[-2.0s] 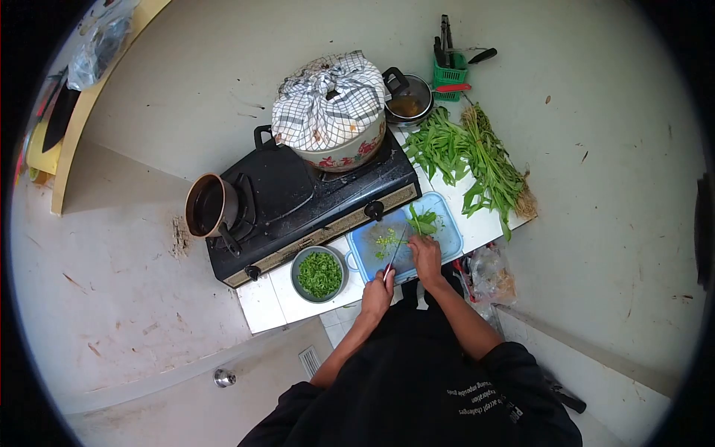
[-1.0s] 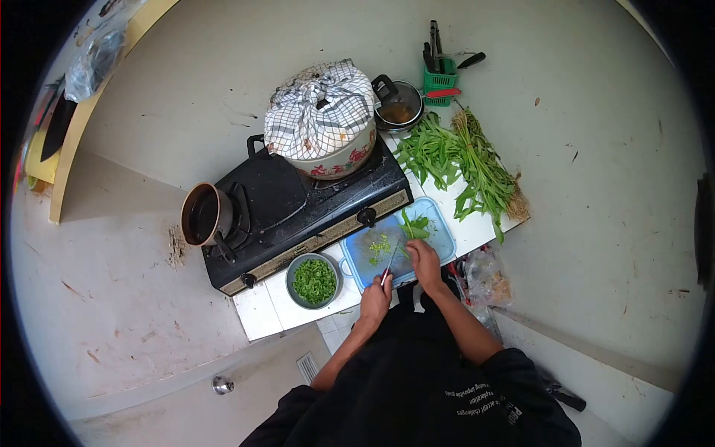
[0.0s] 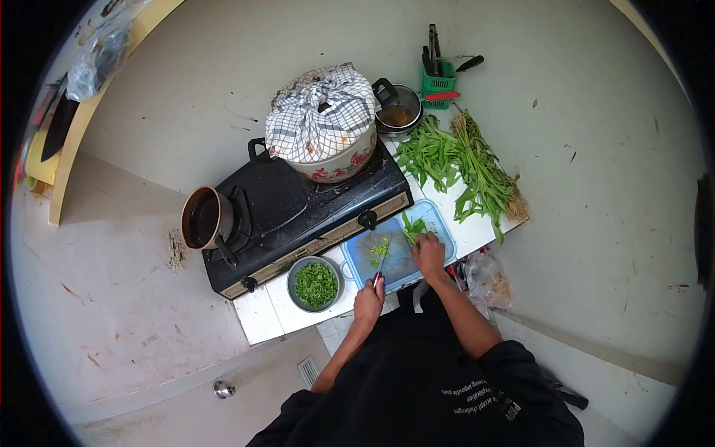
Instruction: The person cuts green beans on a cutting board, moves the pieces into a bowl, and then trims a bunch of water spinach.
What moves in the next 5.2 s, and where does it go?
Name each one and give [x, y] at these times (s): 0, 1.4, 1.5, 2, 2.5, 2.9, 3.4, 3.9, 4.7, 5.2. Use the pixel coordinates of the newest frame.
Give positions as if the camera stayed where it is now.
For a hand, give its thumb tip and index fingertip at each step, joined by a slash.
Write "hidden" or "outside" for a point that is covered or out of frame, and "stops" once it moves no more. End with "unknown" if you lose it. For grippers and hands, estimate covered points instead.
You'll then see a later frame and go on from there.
thin green stem: [410, 238] [395, 250] [397, 251] [394, 251] [384, 248] [383, 249] [386, 251] [389, 252] stops
right hand: [417, 246]/[418, 240] [406, 257]/[406, 238] [410, 259]/[411, 239] [407, 255]/[405, 241] [402, 245]/[401, 232] [385, 250]/[383, 237] [393, 253]/[392, 248] [394, 256]/[392, 249] [398, 256]/[393, 251] [400, 255]/[395, 251]

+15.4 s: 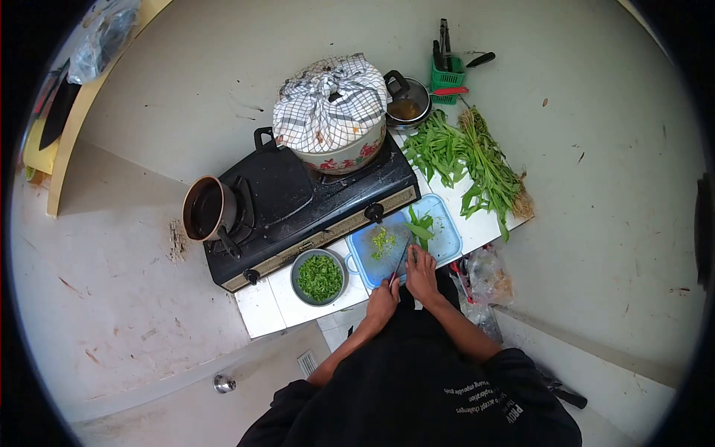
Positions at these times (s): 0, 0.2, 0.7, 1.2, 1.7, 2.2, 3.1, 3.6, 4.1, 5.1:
red-handled kitchen knife: [401, 260] [389, 253] [391, 255] [383, 261] [372, 254] [379, 259] [373, 255] [375, 253] [376, 254] [371, 263]
single water spinach leaf: [419, 231] [419, 231] [419, 231] [419, 231] hidden hidden [395, 255] stops
left hand: [397, 280]/[388, 286] [389, 275]/[382, 281] [390, 275]/[382, 280] [382, 280]/[373, 283] [371, 270]/[361, 277] [380, 280]/[373, 290] [368, 275]/[362, 282] [371, 273]/[363, 279] [377, 273]/[371, 282] [371, 282]/[365, 289]
right hand: [407, 265]/[411, 247] [410, 265]/[412, 247] [425, 254]/[426, 241] [425, 241]/[428, 231] [432, 236]/[433, 229] [439, 232]/[436, 238] [398, 264]/[402, 261] [412, 231]/[418, 225] [421, 216]/[421, 212] [407, 262]/[404, 254]

